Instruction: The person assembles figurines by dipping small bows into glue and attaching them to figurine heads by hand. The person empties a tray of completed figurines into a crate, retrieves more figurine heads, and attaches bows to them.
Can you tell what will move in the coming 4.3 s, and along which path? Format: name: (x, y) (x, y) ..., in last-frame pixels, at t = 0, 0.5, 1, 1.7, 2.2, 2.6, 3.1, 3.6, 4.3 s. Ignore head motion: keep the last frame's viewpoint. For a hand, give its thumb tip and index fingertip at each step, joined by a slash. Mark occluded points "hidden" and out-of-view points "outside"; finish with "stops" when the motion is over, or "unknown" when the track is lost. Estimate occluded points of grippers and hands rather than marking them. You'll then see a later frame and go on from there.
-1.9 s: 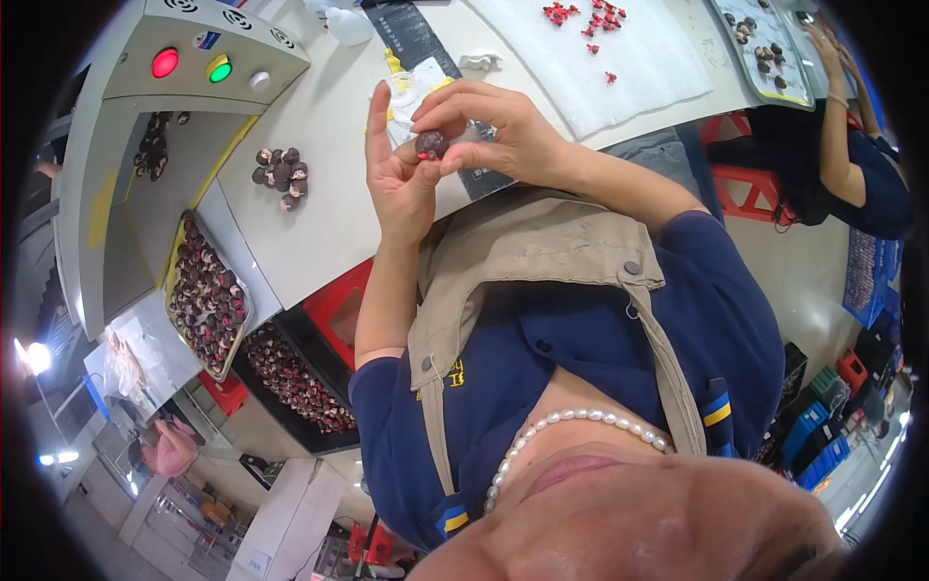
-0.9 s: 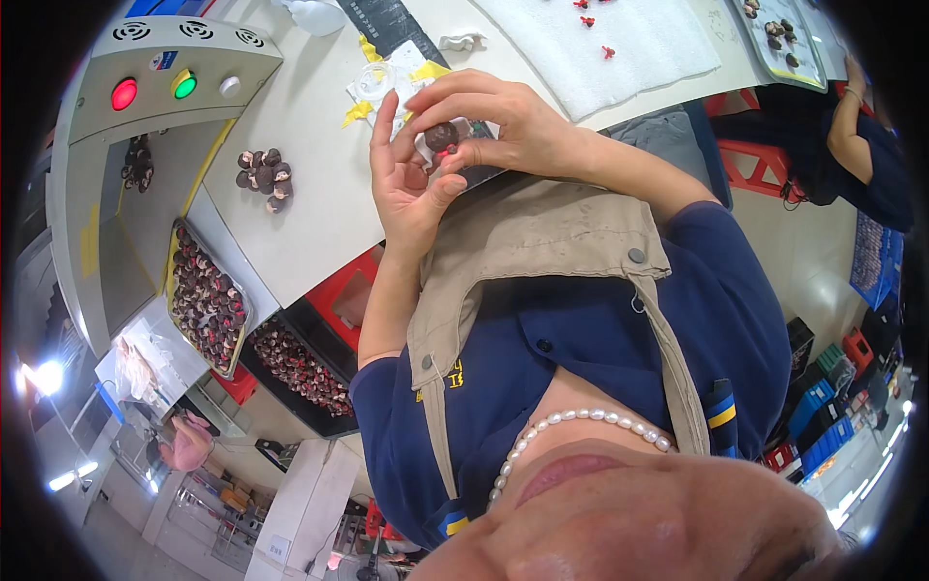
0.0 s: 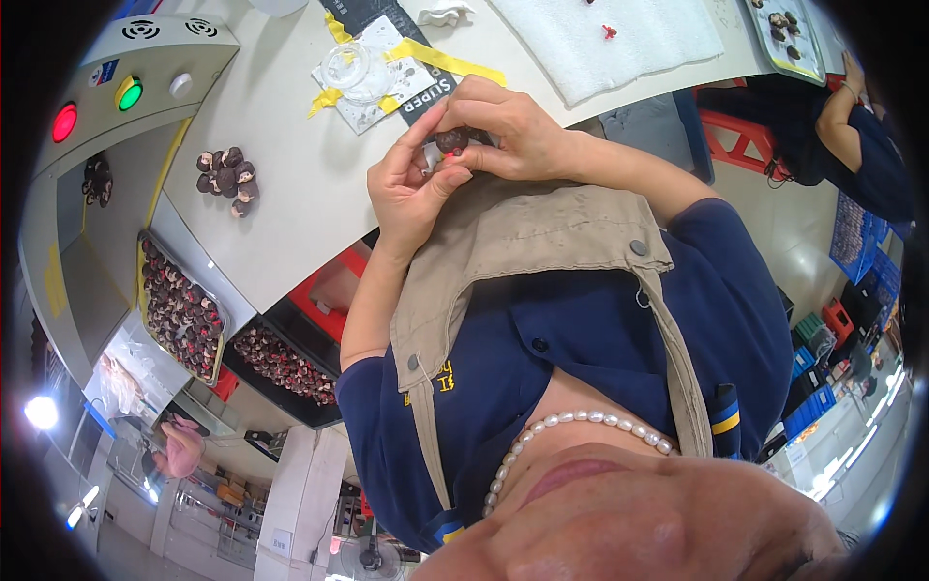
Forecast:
brown-haired figurine head: (451, 139) (457, 129) (278, 234) hidden hidden hidden hidden hidden hidden
brown-haired figurine head: hidden hidden hidden (183, 245) (172, 261) (322, 227) (329, 229) (331, 176) (338, 162)
small red bow: hidden hidden hidden (553, 10) (527, 1) (333, 111) (279, 131) (269, 129) (329, 170)
left hand: (470, 169)/(437, 105) (469, 149)/(441, 95) (289, 235)/(265, 221) (190, 248)/(174, 236) (174, 278)/(159, 245) (315, 238)/(312, 203) (321, 241)/(324, 205) (324, 193)/(322, 155) (338, 176)/(326, 137)
right hand: (454, 161)/(446, 132) (468, 145)/(450, 120) (574, 31)/(567, 14) (553, 19)/(556, 12) (545, 10)/outside (341, 101)/(341, 92) (281, 118)/(278, 113) (277, 119)/(278, 113) (335, 159)/(342, 145)

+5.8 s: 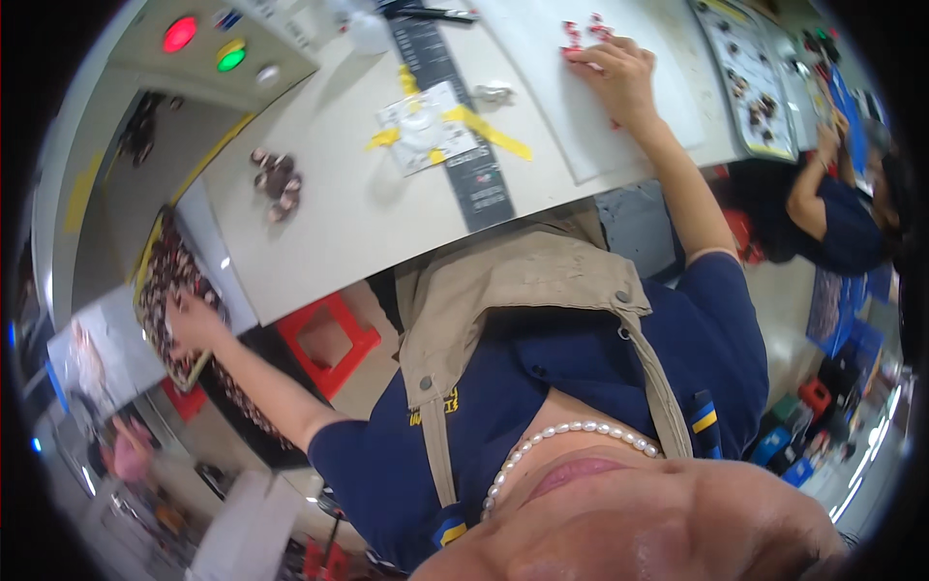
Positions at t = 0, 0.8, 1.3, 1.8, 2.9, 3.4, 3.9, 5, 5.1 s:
brown-haired figurine head: (260, 157) (271, 165) (395, 206) (419, 163) (417, 159) (392, 173) hidden hidden hidden
brown-haired figurine head: (262, 181) (262, 181) (262, 181) (262, 181) (262, 181) (262, 181) (262, 181) (414, 194) (428, 193)
small red bow: (568, 52) (438, 116) (373, 135) (388, 120) (398, 167) (410, 172) hidden hidden hidden
small red bow: (615, 125) (615, 125) (615, 125) (615, 125) (615, 125) (615, 125) (604, 115) (435, 113) (430, 113)
left hand: (182, 288)/(168, 293) (247, 189)/(242, 172) (357, 236)/(360, 209) (391, 191)/(390, 162) (402, 184)/(388, 155) (386, 183)/(374, 157) (181, 279)/(170, 279) (373, 223)/(370, 195) (385, 221)/(386, 194)
right hand: (577, 64)/(577, 54) (445, 108)/(446, 103) (378, 126)/(380, 125) (399, 112)/(403, 107) (408, 160)/(420, 162) (488, 158)/(484, 150) (613, 118)/(610, 110) (405, 122)/(406, 114) (398, 124)/(401, 116)

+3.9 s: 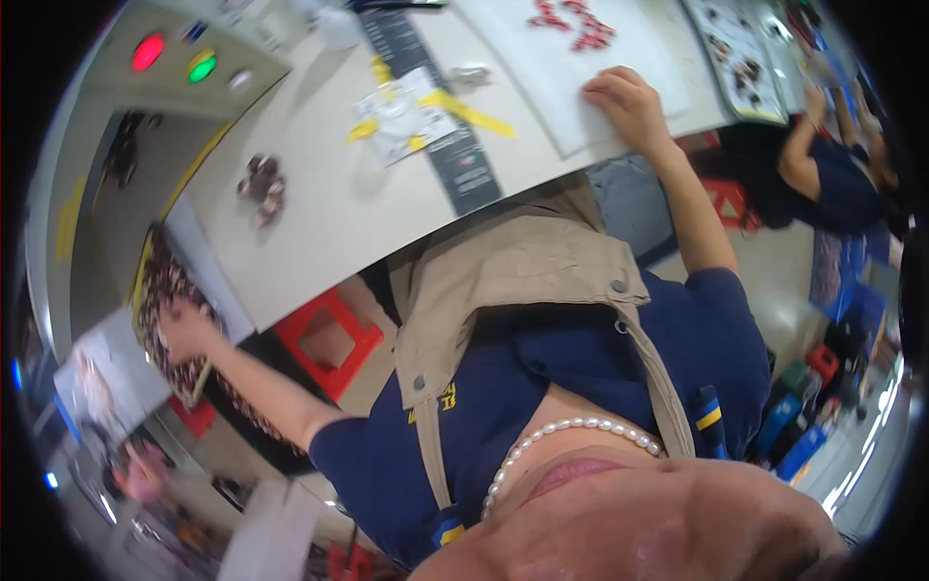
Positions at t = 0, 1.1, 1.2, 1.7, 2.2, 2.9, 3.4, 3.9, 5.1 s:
brown-haired figurine head: (245, 189) (398, 188) (412, 185) (405, 171) (409, 147) (405, 153) (395, 150) (366, 160) hidden
brown-haired figurine head: (255, 164) (255, 164) (255, 164) (255, 164) (255, 164) (255, 164) (255, 164) (255, 164) (247, 181)
small red bow: (586, 90) (412, 102) (407, 103) (393, 107) (410, 119) (410, 149) (391, 154) (372, 159) hidden
left hand: (174, 299)/(162, 299) (355, 221)/(350, 192) (367, 217)/(366, 189) (364, 200)/(361, 173) (383, 159)/(380, 134) (383, 172)/(373, 147) (366, 186)/(354, 163) (345, 181)/(327, 157) (233, 207)/(226, 195)
right hand: (595, 91)/(591, 83) (378, 113)/(378, 106) (371, 117)/(373, 108) (371, 112)/(362, 113) (394, 111)/(399, 104) (397, 148)/(405, 141) (376, 161)/(382, 157) (466, 104)/(463, 95) (432, 103)/(429, 93)

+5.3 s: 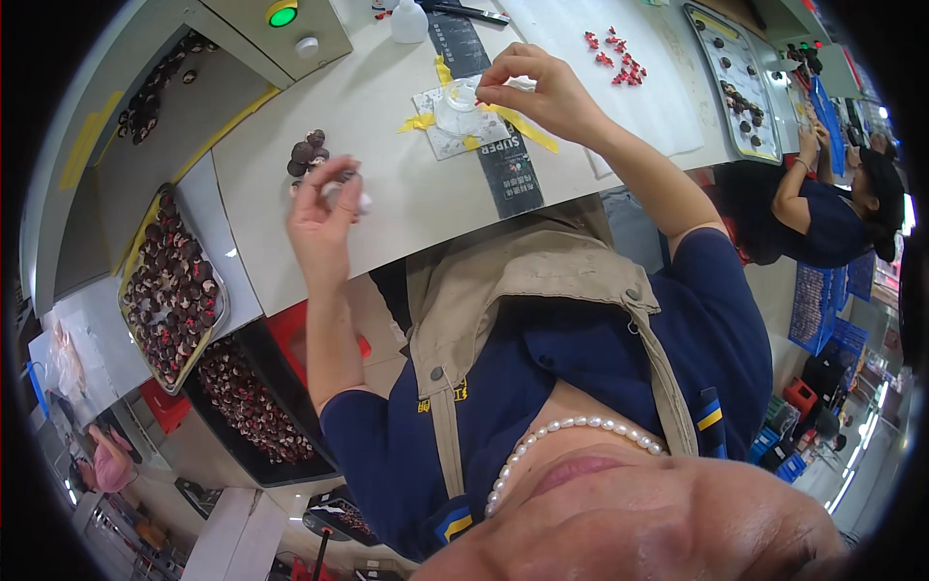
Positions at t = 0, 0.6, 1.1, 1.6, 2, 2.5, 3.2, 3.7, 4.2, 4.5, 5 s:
brown-haired figurine head: (345, 173) (446, 174) (463, 137) (473, 134) (471, 132) (489, 141) (159, 274) hidden hidden hidden hidden
brown-haired figurine head: hidden (302, 152) (302, 152) (302, 152) (302, 152) (302, 152) (294, 152) (288, 153) (360, 143) (422, 167) (428, 173)
small red bow: (479, 102) (453, 102) (483, 89) (499, 117) (503, 121) (526, 128) hidden hidden hidden hidden hidden
small red bow: hidden hidden hidden hidden hidden hidden hidden (579, 42) (529, 130) (493, 109) (451, 101)
left hand: (356, 182)/(347, 160) (441, 178)/(438, 157) (474, 135)/(466, 111) (495, 136)/(481, 109) (496, 134)/(479, 108) (524, 140)/(512, 108) (165, 257)/(150, 262) (290, 160)/(286, 140) (348, 152)/(363, 125) (414, 172)/(416, 151) (417, 181)/(418, 156)
right hand: (487, 94)/(490, 89) (459, 96)/(465, 92) (491, 83)/(498, 82) (506, 115)/(516, 111) (506, 107)/(516, 106) (535, 117)/(545, 117) (604, 32)/(602, 29) (580, 45)/(574, 39) (536, 114)/(528, 109) (499, 102)/(495, 94) (459, 92)/(460, 86)

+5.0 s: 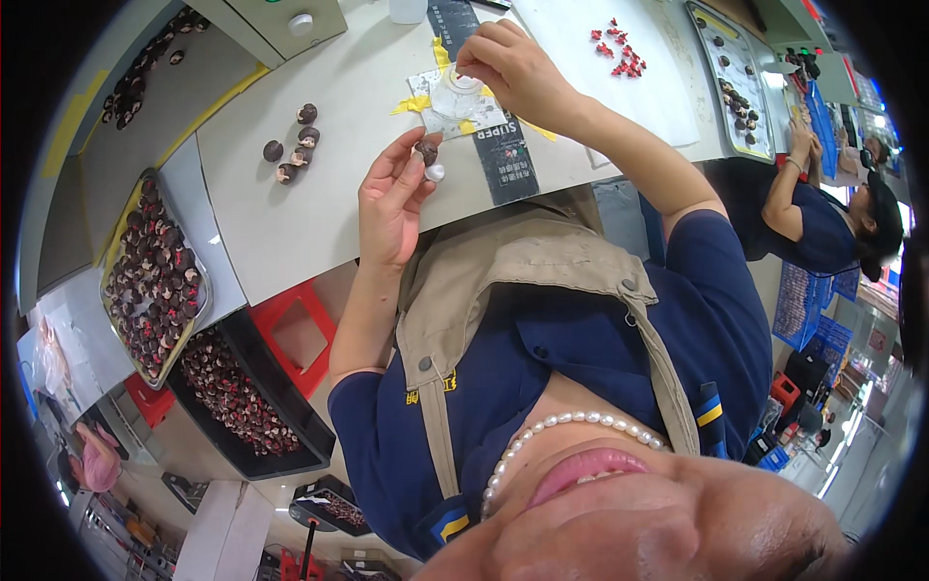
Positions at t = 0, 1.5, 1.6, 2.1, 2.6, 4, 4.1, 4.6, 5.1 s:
brown-haired figurine head: (425, 151) (501, 103) (510, 94) (559, 85) (243, 136) hidden hidden hidden hidden
brown-haired figurine head: (273, 151) (273, 151) (273, 151) (273, 151) (273, 151) (444, 114) (448, 116) (454, 142) (453, 147)
small red bow: (459, 76) (507, 97) (518, 85) (562, 87) hidden hidden hidden hidden hidden
small red bow: hidden hidden hidden hidden hidden (610, 25) (598, 27) (521, 73) (468, 84)
left hand: (419, 156)/(420, 131) (499, 110)/(480, 84) (506, 104)/(487, 77) (554, 98)/(543, 67) (246, 149)/(232, 135) (466, 102)/(475, 77) (473, 108)/(479, 83) (465, 147)/(463, 121) (439, 157)/(445, 132)
right hand: (467, 67)/(469, 61) (519, 88)/(524, 87) (529, 77)/(537, 75) (571, 82)/(581, 82) (635, 36)/(633, 31) (609, 13)/(605, 14) (603, 22)/(596, 16) (534, 75)/(522, 70) (475, 79)/(476, 73)

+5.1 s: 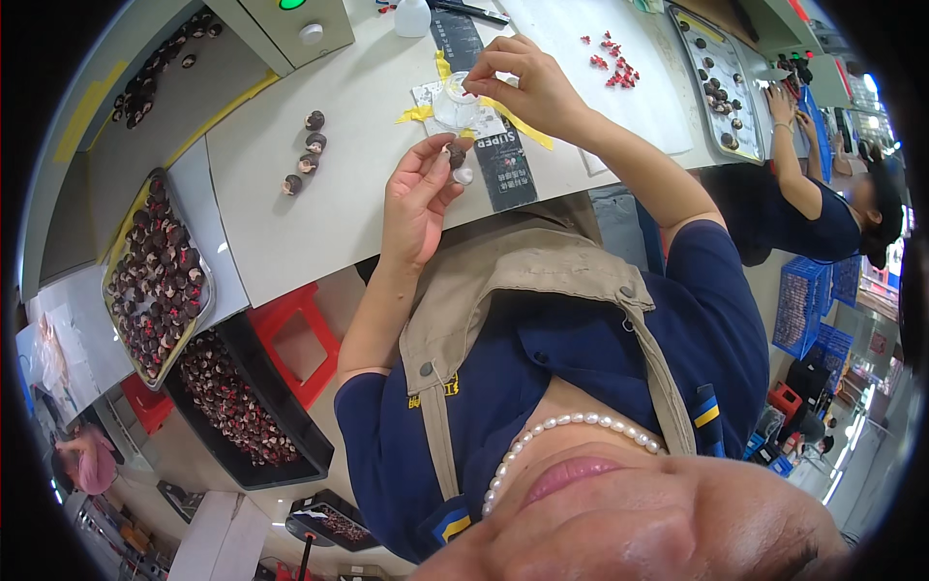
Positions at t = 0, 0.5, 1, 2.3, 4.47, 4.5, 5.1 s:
brown-haired figurine head: (454, 154) (458, 146) (479, 122) (513, 106) hidden hidden hidden
brown-haired figurine head: (315, 121) (315, 121) (315, 121) (315, 121) (456, 168) (455, 169) (461, 162)
small red bow: (467, 90) (470, 88) (507, 92) hidden hidden hidden hidden
left hand: (441, 157)/(447, 135) (453, 144)/(455, 121) (490, 119)/(487, 100) (545, 108)/(532, 84) (458, 173)/(456, 151) stops
right hand: (474, 85)/(475, 80) (477, 82)/(476, 78) (518, 84)/(517, 83) (552, 92)/(565, 94) (480, 73)/(484, 67) (476, 70)/(480, 64) (466, 76)/(475, 70)

